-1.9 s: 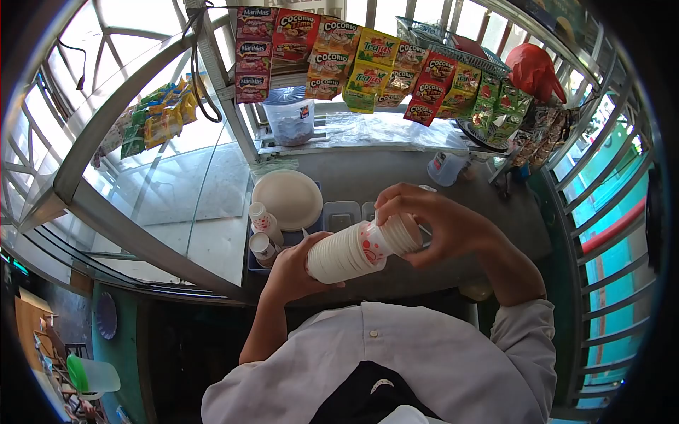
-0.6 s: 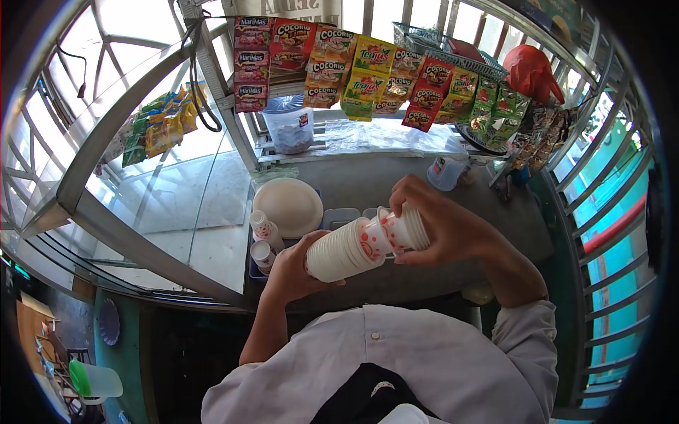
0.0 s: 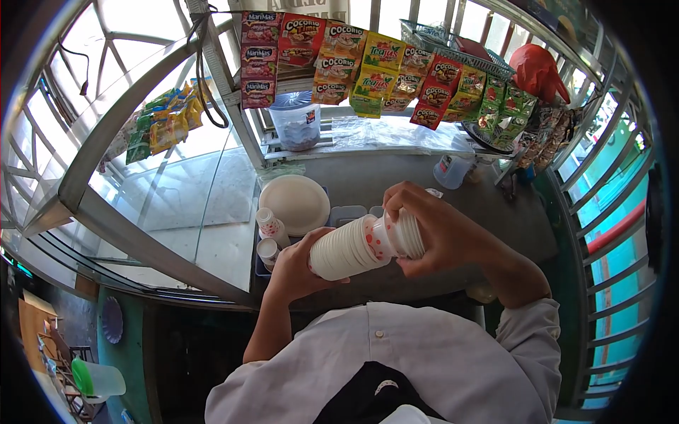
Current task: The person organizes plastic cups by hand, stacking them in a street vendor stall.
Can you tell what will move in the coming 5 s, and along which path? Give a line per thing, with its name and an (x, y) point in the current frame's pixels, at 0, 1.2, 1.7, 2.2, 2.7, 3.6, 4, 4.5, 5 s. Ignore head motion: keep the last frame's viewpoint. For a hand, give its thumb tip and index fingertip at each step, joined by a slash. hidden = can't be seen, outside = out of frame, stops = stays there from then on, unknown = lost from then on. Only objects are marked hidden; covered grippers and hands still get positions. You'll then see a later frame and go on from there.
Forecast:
stack of white cups with red dots: (359, 245) (354, 244) (361, 250) (360, 248) (360, 250) (359, 257) (363, 258) (371, 269) (402, 260)
right hand: (403, 260)/(395, 217) (388, 265)/(380, 217) (410, 264)/(388, 225) (396, 267)/(387, 220) (408, 262)/(390, 219) (384, 285)/(383, 235) (391, 285)/(376, 238) (413, 295)/(385, 250) (414, 270)/(396, 240)

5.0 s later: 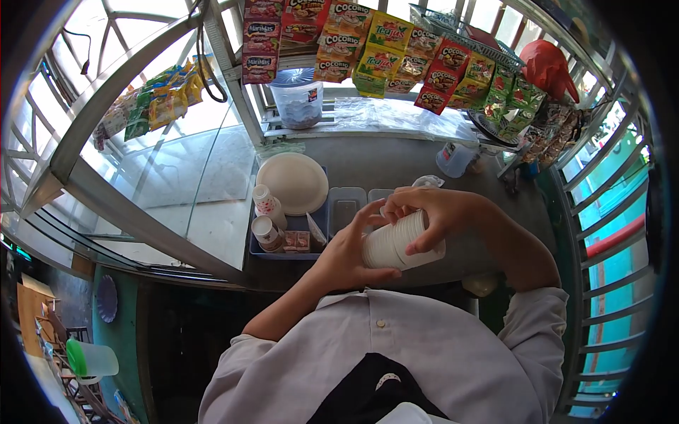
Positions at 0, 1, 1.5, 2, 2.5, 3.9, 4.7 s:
stack of white cups with red dots: (399, 243) (455, 209) (453, 187) (450, 210) hidden (301, 187) (377, 166)
short stack of red-dotted cups: hidden (494, 206) (505, 183) (487, 191) (476, 191) (349, 172) (349, 172)
left hand: (399, 274)/(384, 213) (468, 231)/(460, 185) (462, 207)/(452, 166) (462, 226)/(444, 190) unknown
right hand: (410, 254)/(393, 222) (502, 204)/(478, 187) (523, 175)/(504, 171) (477, 202)/(492, 192) (466, 205)/(480, 189) (376, 181)/(380, 164) (438, 196)/(442, 187)

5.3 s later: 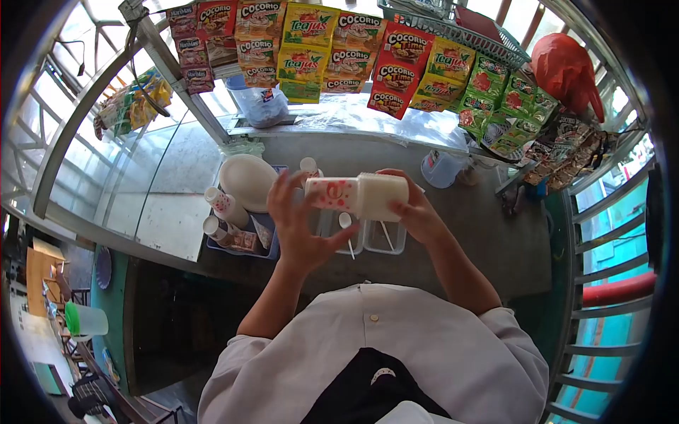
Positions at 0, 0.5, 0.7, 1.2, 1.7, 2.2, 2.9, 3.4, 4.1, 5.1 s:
stack of white cups with red dots: (358, 195) (329, 216) (326, 217) (335, 220) (333, 218) (333, 217) (331, 217) (335, 214) (339, 226) (342, 230)
left hand: (353, 222)/(317, 180) (338, 222)/(334, 203) (331, 224)/(323, 203) (357, 228)/(347, 201) (353, 227)/(344, 201) (351, 226)/(341, 200) (345, 225)/(334, 198) (348, 226)/(331, 196) (363, 237)/(334, 200) (378, 245)/(338, 202)
right hand: (388, 205)/(380, 173) (363, 230)/(354, 194) (368, 233)/(358, 189) (377, 250)/(373, 187) (388, 237)/(388, 195) (392, 232)/(388, 217) (387, 230)/(387, 210) (392, 213)/(396, 193) (384, 237)/(395, 222) (385, 240)/(388, 226)

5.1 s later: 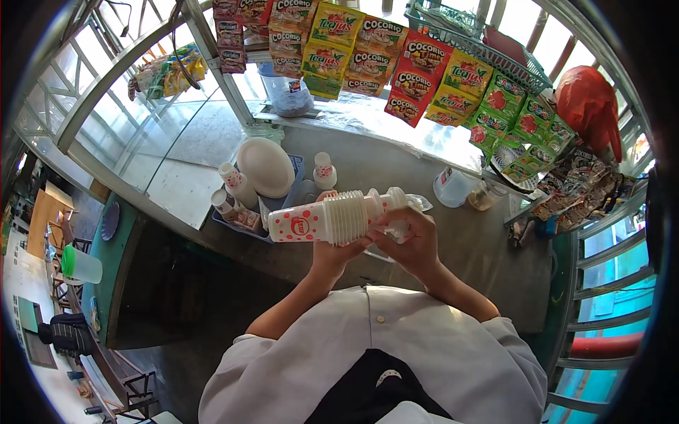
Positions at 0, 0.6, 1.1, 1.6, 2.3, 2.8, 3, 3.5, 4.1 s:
stack of white cups with red dots: (333, 218) (332, 225) (331, 230) (333, 228) (334, 234) (285, 196) (306, 200) (310, 205) (321, 223)
left hand: (366, 240)/(337, 194) (372, 245)/(335, 199) (373, 245)/(330, 203) (370, 244)/(333, 205) (376, 252)/(336, 202) (281, 205)/(305, 179) (277, 200)/(318, 180) (324, 218)/(315, 187) (362, 248)/(330, 191)
right hand: (371, 235)/(377, 222) (373, 238)/(383, 220) (370, 241)/(381, 234) (372, 238)/(389, 233) (375, 238)/(384, 207) (393, 222)/(411, 196) (402, 215)/(416, 184) (387, 222)/(385, 204) (366, 240)/(366, 205)

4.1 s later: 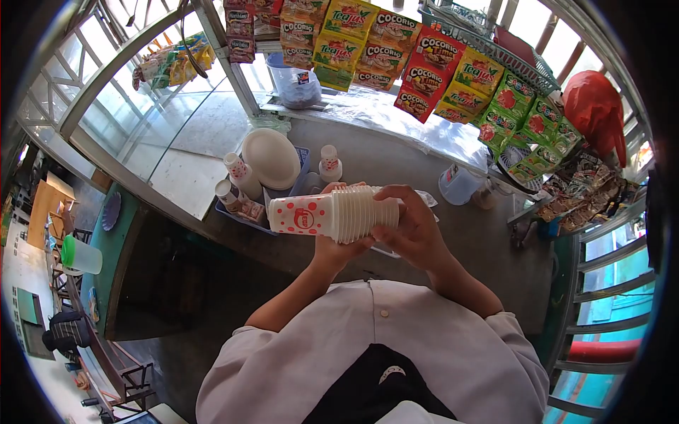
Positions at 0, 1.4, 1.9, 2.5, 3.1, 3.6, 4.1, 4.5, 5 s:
stack of white cups with red dots: (331, 214) (334, 215) (337, 220) (338, 222) (320, 217) (315, 209) (285, 191) (262, 200) (266, 189)
short stack of red-dotted cups: hidden hidden hidden hidden (373, 209) (361, 208) (363, 177) (351, 158) (349, 169)
left hand: (371, 241)/(340, 183) (378, 237)/(339, 186) (381, 246)/(343, 189) (379, 250)/(338, 189) (371, 229)/(339, 193) (358, 220)/(336, 192) (324, 197)/(311, 175) (298, 201)/(285, 186) (306, 191)/(290, 173)
right hand: (376, 233)/(377, 197) (381, 233)/(395, 194) (379, 237)/(395, 203) (378, 236)/(399, 199) (374, 225)/(379, 193) (355, 231)/(357, 191) (360, 199)/(366, 172) (344, 173)/(358, 154) (350, 187)/(354, 159)

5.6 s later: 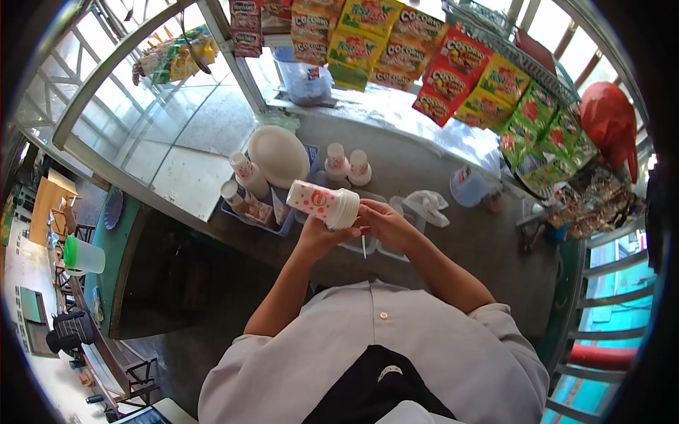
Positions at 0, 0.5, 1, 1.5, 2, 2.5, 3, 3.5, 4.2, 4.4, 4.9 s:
stack of white cups with red dots: (323, 204) (332, 253) (273, 280) (246, 287) (231, 275) (239, 261) (262, 226) (298, 223) (295, 227) (298, 233) (308, 247)
short stack of red-dotted cups: (360, 167) (360, 167) (360, 167) (360, 167) (360, 167) (358, 169) (386, 152) (368, 158) (369, 160) (367, 163) (374, 172)
left hand: (358, 233)/(349, 205) (350, 283)/(348, 250) (285, 309)/(289, 282) (255, 315)/(259, 293) (245, 294)/(244, 277) (258, 274)/(252, 258) (291, 248)/(280, 212) (333, 260)/(334, 194) (331, 260)/(325, 190) (335, 265)/(326, 195) (346, 273)/(336, 207)
right hand: (363, 205)/(346, 208) (362, 262)/(352, 263) (299, 300)/(294, 297) (266, 309)/(269, 301) (358, 183)/(369, 172) (353, 187)/(363, 161) (367, 162)/(366, 156) (351, 184)/(344, 160) (352, 189)/(345, 161) (349, 193)/(342, 167) (348, 201)/(347, 175)

